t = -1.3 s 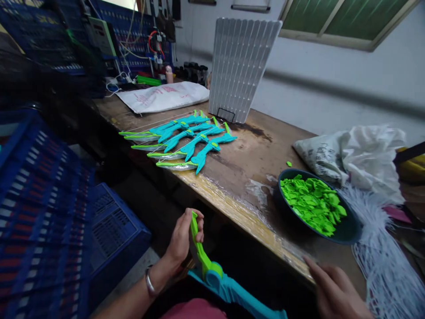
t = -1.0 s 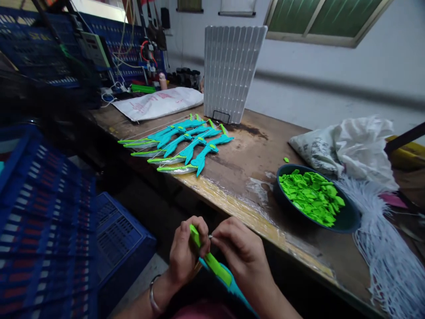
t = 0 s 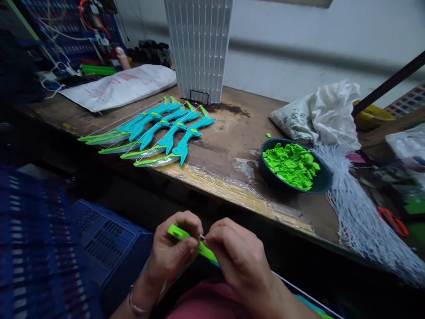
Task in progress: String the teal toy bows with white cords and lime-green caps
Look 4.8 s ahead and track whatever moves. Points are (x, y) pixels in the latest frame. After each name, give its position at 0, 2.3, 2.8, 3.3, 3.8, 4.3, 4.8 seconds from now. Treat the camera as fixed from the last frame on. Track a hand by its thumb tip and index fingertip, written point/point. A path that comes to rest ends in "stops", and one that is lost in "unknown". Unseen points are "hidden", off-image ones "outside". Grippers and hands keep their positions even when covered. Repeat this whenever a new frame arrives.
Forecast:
teal and green toy bow: (212, 259) (176, 249) (277, 272) (252, 287) (245, 282) (245, 278) (227, 276)
white cord: (286, 282) (277, 273) (280, 246) (218, 231) (291, 260) (294, 258) (292, 255)
right hand: (210, 239)/(208, 251) (192, 256)/(177, 266) (197, 231)/(193, 237) (225, 194)/(223, 205) (203, 218)/(209, 221) (210, 216)/(213, 223) (216, 218)/(214, 229)

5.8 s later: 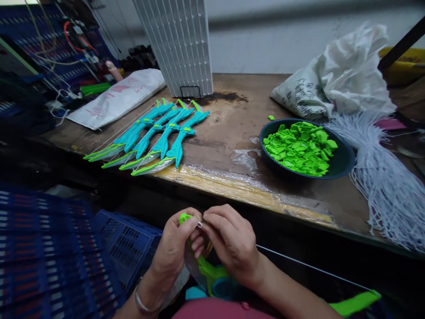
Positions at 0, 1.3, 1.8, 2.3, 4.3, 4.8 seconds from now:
teal and green toy bow: (229, 291) (229, 291) (236, 290) (279, 242) (196, 137) (196, 137)
white cord: (292, 260) (287, 254) (290, 263) (209, 199) hidden hidden
left hand: (201, 214)/(197, 227) (202, 213)/(201, 225) (200, 212)/(201, 223) (140, 189)/(146, 201) unknown
right hand: (207, 227)/(202, 226) (212, 224)/(206, 228) (210, 223)/(204, 229) (196, 254)/(190, 250) unknown

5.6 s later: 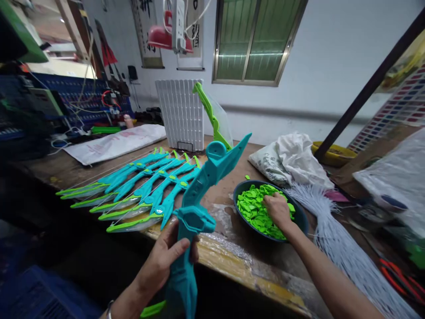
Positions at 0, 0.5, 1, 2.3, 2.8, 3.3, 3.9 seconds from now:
teal and green toy bow: (191, 220) (195, 240) (185, 262) hidden (169, 225) (177, 253) (178, 263)
lime-green plastic cap: hidden (211, 248) (192, 269) hidden hidden hidden hidden
lime-green plastic cap: hidden hidden hidden hidden (252, 208) (182, 267) (183, 273)
left hand: (191, 236)/(193, 230) (193, 247)/(195, 247) (192, 272)/(188, 271) unknown
right hand: (264, 201)/(264, 206) (221, 248)/(217, 247) (203, 268)/(196, 269) (263, 209)/(265, 207) (251, 205)/(247, 201) (189, 267)/(184, 269) (184, 276)/(178, 261)

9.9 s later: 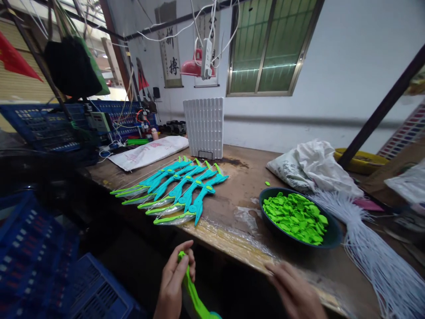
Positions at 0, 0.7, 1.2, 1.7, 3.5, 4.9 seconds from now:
teal and green toy bow: (196, 300) (166, 285) (162, 298) (160, 302) (198, 265) outside
white cord: hidden (174, 288) hidden hidden hidden (212, 282)
left hand: (185, 250)/(190, 241) (160, 272)/(168, 285) (159, 283)/(163, 297) (160, 284)/(162, 304) (209, 262)/(208, 262) (208, 252)/(207, 265)

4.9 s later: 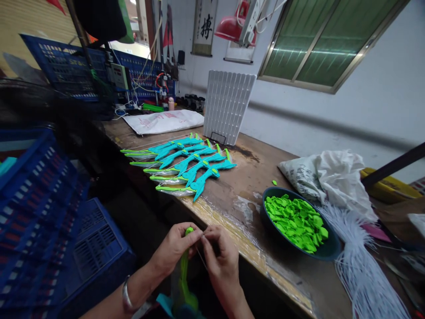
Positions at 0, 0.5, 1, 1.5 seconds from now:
teal and green toy bow: (185, 297) (188, 305) (188, 308) (182, 315)
white cord: (201, 257) (202, 262) (204, 261) (201, 247)
right hand: (205, 240)/(203, 246) (205, 237)/(200, 237) (208, 236)/(206, 240) (207, 245)/(206, 258)

